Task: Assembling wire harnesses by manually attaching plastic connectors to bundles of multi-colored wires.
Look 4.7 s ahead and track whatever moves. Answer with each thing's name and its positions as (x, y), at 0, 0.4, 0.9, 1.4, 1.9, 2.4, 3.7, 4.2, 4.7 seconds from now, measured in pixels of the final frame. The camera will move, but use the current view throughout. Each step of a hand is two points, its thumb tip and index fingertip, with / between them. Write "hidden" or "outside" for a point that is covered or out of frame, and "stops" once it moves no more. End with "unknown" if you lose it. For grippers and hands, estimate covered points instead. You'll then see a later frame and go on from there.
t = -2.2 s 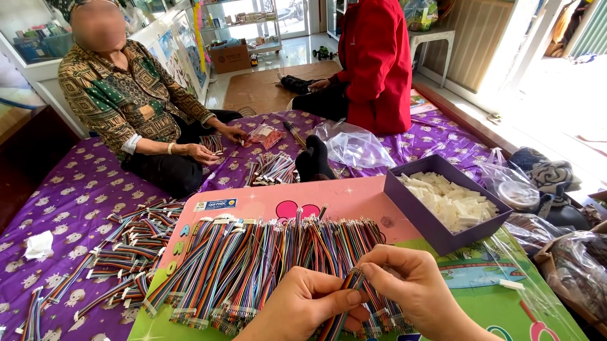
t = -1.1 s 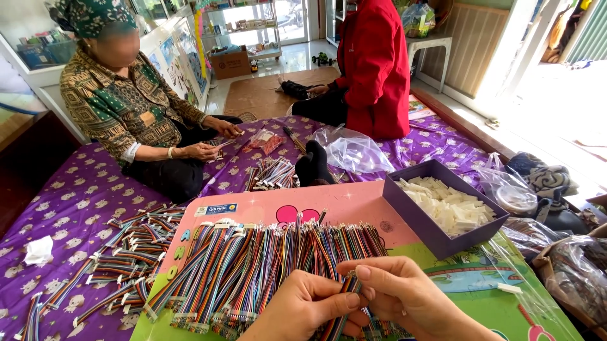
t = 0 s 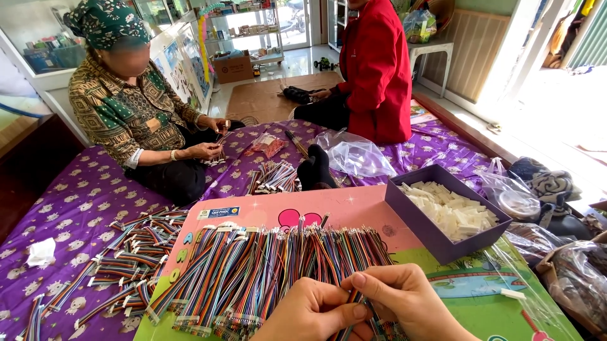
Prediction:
multi-colored ribbon wire: (343, 330) (341, 325) (341, 323) (328, 327) (322, 327) (326, 326) (302, 332) stops
white plastic connector: hidden hidden hidden (405, 293) (361, 268) (359, 283) (364, 288) stops
left hand: (362, 314)/(358, 330) (362, 293)/(371, 304) (362, 292)/(368, 303) (372, 294)/(372, 312) (365, 293)/(367, 311) (363, 301)/(367, 314) (356, 314)/(356, 328) (351, 309)/(351, 323) (349, 315)/(347, 329)
right hand: (360, 278)/(348, 292) (366, 275)/(351, 278) (369, 271)/(349, 273) (386, 274)/(364, 240) (373, 271)/(357, 257) (376, 294)/(354, 276) (375, 292)/(364, 286) (373, 290)/(358, 283) (370, 292)/(357, 286)

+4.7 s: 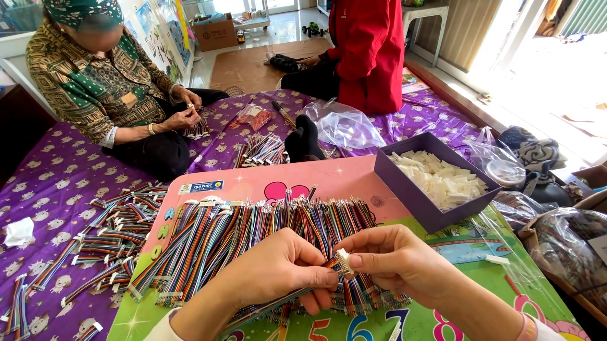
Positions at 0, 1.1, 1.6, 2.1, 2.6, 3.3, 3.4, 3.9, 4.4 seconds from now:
multi-colored ribbon wire: (283, 299) (284, 300) (284, 296) (283, 299) (283, 287) (285, 279) (286, 276) (283, 277) (283, 280)
left hand: (332, 282)/(331, 295) (333, 282)/(331, 293) (333, 273)/(332, 287) (332, 281)/(331, 294) (327, 277)/(322, 295) (324, 277)/(319, 294) (317, 271)/(314, 289) (320, 273)/(317, 292) (323, 274)/(311, 293)
right hand: (354, 259)/(342, 254) (354, 262)/(342, 254) (349, 263)/(339, 250) (348, 269)/(338, 255) (343, 268)/(336, 259) (343, 264)/(336, 255) (344, 265)/(338, 253) (342, 265)/(335, 252) (341, 272)/(334, 266)

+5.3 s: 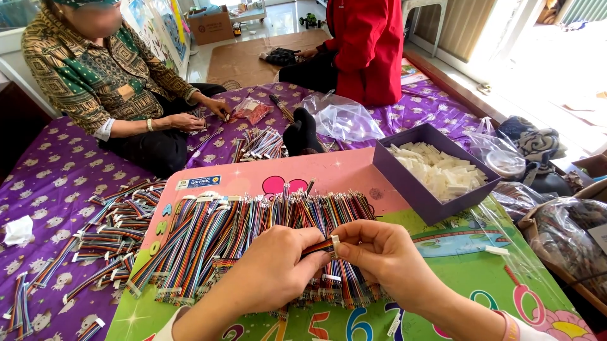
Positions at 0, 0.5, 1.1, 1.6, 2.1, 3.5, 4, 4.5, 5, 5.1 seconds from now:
multi-colored ribbon wire: (277, 262) (276, 263) (187, 229) (188, 237) stops
white plastic connector: (336, 244) (334, 247) (203, 178) (204, 189) stops
multi-colored ribbon wire: hidden hidden hidden (345, 249) (320, 186) (303, 295) (316, 314) stops
left hand: (323, 260)/(316, 264) (322, 261)/(317, 261) (193, 212)/(198, 176) (319, 244)/(337, 268) (317, 241)/(326, 224) (325, 252)/(338, 249) (348, 283)/(359, 281) stops
right hand: (341, 250)/(333, 241) (339, 254)/(330, 241) (350, 324)/(370, 284) (362, 264)/(363, 260) (335, 273)/(339, 247) (362, 248)/(343, 244) (353, 267)/(345, 265) (351, 268)/(349, 263) (350, 263)/(343, 264) (350, 263)/(343, 266)

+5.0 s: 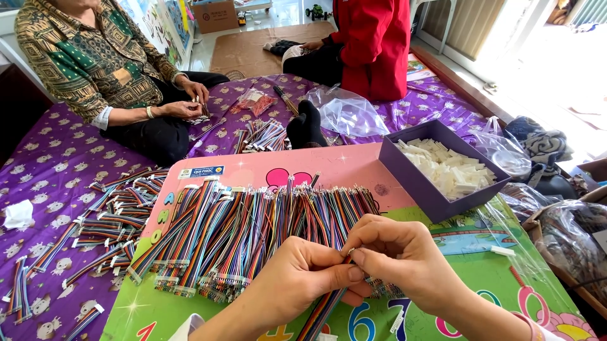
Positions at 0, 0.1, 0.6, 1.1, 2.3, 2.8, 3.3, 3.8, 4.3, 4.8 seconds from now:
multi-colored ribbon wire: (323, 308) (324, 308) (324, 305) (321, 283) (298, 284) (297, 285) (297, 288) (286, 286) stops
left hand: (355, 276)/(366, 274) (355, 276)/(367, 274) (352, 272)/(363, 277) (352, 260)/(359, 263) (344, 260)/(352, 271) (341, 266)/(353, 270) (344, 270)/(355, 271) (337, 266)/(348, 270) (334, 270)/(335, 279) (330, 269)/(330, 281)
right hand: (357, 258)/(350, 258) (357, 258)/(350, 260) (361, 242)/(339, 256) (361, 231)/(347, 239) (355, 254)/(339, 244) (351, 254)/(340, 260) (360, 240)/(361, 232) (363, 249)/(349, 237) (363, 254)/(347, 241) (361, 256)/(344, 243)

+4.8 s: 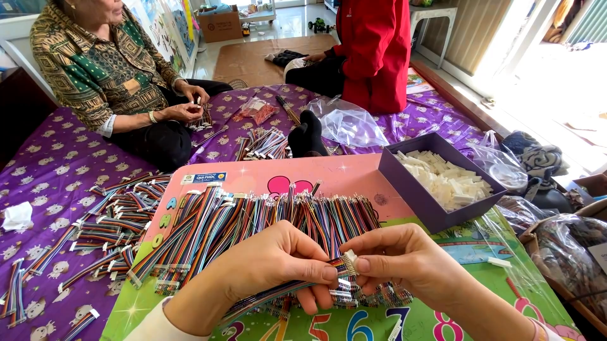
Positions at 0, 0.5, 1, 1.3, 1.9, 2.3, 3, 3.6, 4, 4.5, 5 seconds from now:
multi-colored ribbon wire: (283, 290) (281, 288) (281, 290) (281, 289) (279, 290) (281, 286) (283, 267) (281, 272) stops
left hand: (331, 277)/(331, 288) (329, 277)/(329, 287) (330, 277)/(328, 290) (328, 274)/(328, 285) (328, 275)/(329, 287) (323, 280)/(321, 294) (321, 265)/(309, 280) (324, 265)/(321, 287) (326, 272)/(324, 291) stops
right hand: (361, 264)/(345, 250) (358, 264)/(344, 252) (357, 262)/(346, 252) (351, 268)/(342, 256) (352, 274)/(342, 260) (347, 273)/(341, 262) (352, 256)/(344, 240) (346, 262)/(338, 249) (343, 264)/(336, 254) (344, 269)/(337, 260) (344, 265)/(335, 255)

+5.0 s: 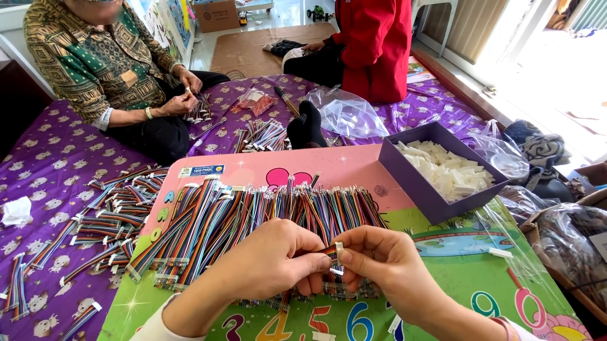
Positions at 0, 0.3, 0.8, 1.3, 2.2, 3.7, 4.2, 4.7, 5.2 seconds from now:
multi-colored ribbon wire: (279, 266) (274, 251) (276, 256) (274, 262) (276, 266) hidden hidden hidden hidden
bunch of multi-colored wire harnesses: (185, 231) (185, 231) (185, 231) (185, 231) (185, 231) (185, 236) (208, 243) (188, 230) (185, 232)
handful of white plastic connectors: hidden hidden hidden hidden hidden (416, 158) (422, 162) (456, 149) (477, 146)
left hand: (324, 264)/(320, 280) (321, 258)/(317, 254) (328, 260)/(322, 267) (317, 255)/(316, 261) (319, 249)/(314, 257) (215, 222)/(190, 176) (229, 229)/(226, 184) (218, 205)/(202, 172) (316, 242)/(316, 235)
right hand: (343, 257)/(334, 247) (346, 251)/(336, 237) (348, 250)/(339, 240) (342, 253)/(333, 244) (344, 245)/(335, 237) (415, 163)/(418, 144) (413, 163)/(421, 165) (434, 130)/(437, 136) (488, 111)/(475, 118)

